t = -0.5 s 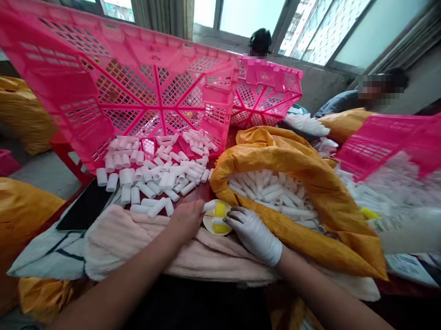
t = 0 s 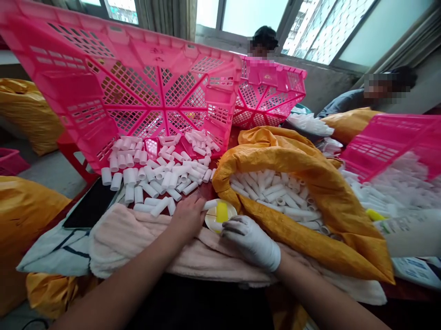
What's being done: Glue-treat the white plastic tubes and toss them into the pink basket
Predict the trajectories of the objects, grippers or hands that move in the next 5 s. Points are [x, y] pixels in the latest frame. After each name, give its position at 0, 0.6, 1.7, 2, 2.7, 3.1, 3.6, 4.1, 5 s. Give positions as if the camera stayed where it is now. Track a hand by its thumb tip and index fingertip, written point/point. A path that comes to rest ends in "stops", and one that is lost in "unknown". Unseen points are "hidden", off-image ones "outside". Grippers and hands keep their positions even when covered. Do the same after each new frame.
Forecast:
white plastic tube: [209, 205] [219, 222] hidden hidden hidden hidden hidden hidden hidden
white plastic tube: [218, 226] [230, 219] hidden hidden hidden hidden hidden hidden hidden
white plastic tube: hidden hidden [161, 197] [192, 204] [202, 214] [200, 214] stops
white plastic tube: hidden hidden hidden hidden [244, 205] [243, 205] [238, 213] [237, 213] [224, 203]
left hand: [206, 210]/[203, 207] [225, 227]/[213, 224] [156, 199]/[165, 196] [188, 207]/[190, 206] [205, 217]/[202, 222] [205, 217]/[198, 221] [198, 216]/[194, 218] stops
right hand: [227, 234]/[218, 234] [235, 206]/[236, 216] unknown

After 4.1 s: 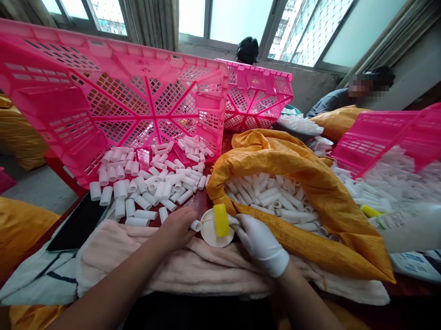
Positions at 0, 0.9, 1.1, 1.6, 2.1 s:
white plastic tube: [233, 221] [219, 211] stops
yellow sponge: [221, 220] [217, 228] stops
right hand: [232, 223]/[230, 221] [228, 213]/[220, 207] [227, 212]/[221, 207] [227, 214]/[224, 207] [230, 214]/[226, 209]

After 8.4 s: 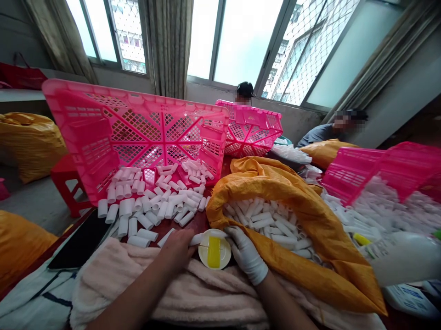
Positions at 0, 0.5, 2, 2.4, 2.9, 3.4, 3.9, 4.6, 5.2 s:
white plastic tube: hidden hidden [171, 226] [196, 235] stops
white plastic tube: hidden hidden hidden hidden [224, 225] [218, 231] stops
left hand: [195, 244]/[193, 244] [193, 245]/[196, 244] [166, 228]/[171, 223] [195, 239]/[195, 238] [196, 244]/[194, 244] stops

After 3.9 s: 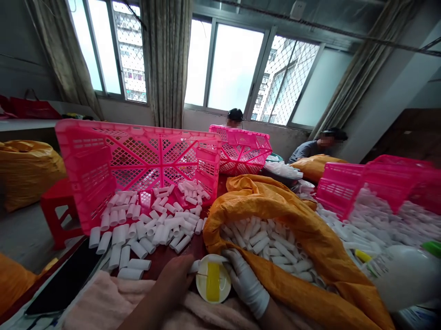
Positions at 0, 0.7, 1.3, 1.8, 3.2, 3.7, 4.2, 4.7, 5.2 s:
white plastic tube: [195, 266] [195, 265] [194, 265] [202, 275] hidden hidden hidden hidden hidden
white plastic tube: [217, 258] [218, 259] [219, 256] [214, 272] hidden hidden hidden hidden hidden
white plastic tube: hidden hidden hidden hidden [190, 257] [192, 266] stops
left hand: [193, 271]/[193, 271] [192, 271]/[193, 272] [191, 271]/[193, 269] [199, 279]/[203, 267] [189, 262]/[189, 260] [194, 270]/[189, 272] stops
right hand: [225, 262]/[219, 257] [227, 264]/[220, 259] [230, 262]/[226, 256] [217, 271]/[214, 261] [249, 226]/[244, 223] [224, 255]/[217, 247] [223, 261]/[215, 256] [224, 262]/[217, 255] [224, 265]/[218, 261]

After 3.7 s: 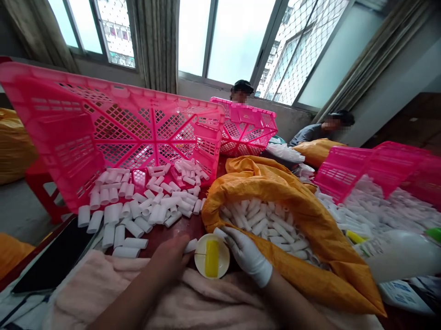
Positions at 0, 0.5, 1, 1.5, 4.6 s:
left hand: [193, 250]/[187, 252] [193, 249]/[188, 250] [192, 249]/[189, 250] [193, 249]/[189, 249] [125, 250]/[129, 233]
right hand: [225, 237]/[217, 229] [223, 243]/[215, 237] [224, 244]/[217, 237] [224, 246]/[218, 242] [255, 218]/[254, 215]

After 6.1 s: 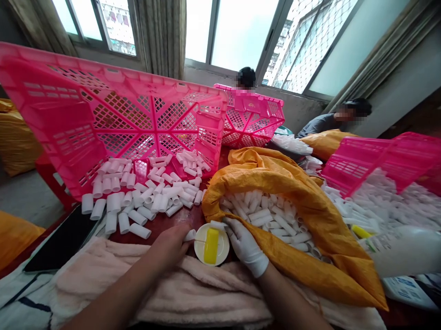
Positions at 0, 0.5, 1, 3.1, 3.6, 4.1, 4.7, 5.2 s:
white plastic tube: [218, 225] [215, 228] [218, 228] [255, 299] hidden hidden hidden hidden
white plastic tube: hidden hidden hidden hidden hidden [179, 212] [193, 229] [196, 231]
white plastic tube: hidden hidden hidden hidden hidden hidden [226, 230] [217, 231]
left hand: [191, 238]/[189, 239] [189, 239]/[189, 240] [189, 240]/[189, 241] [192, 284]/[206, 268] unknown
right hand: [227, 226]/[221, 219] [224, 231]/[218, 226] [225, 233]/[220, 229] [275, 299]/[270, 289] unknown

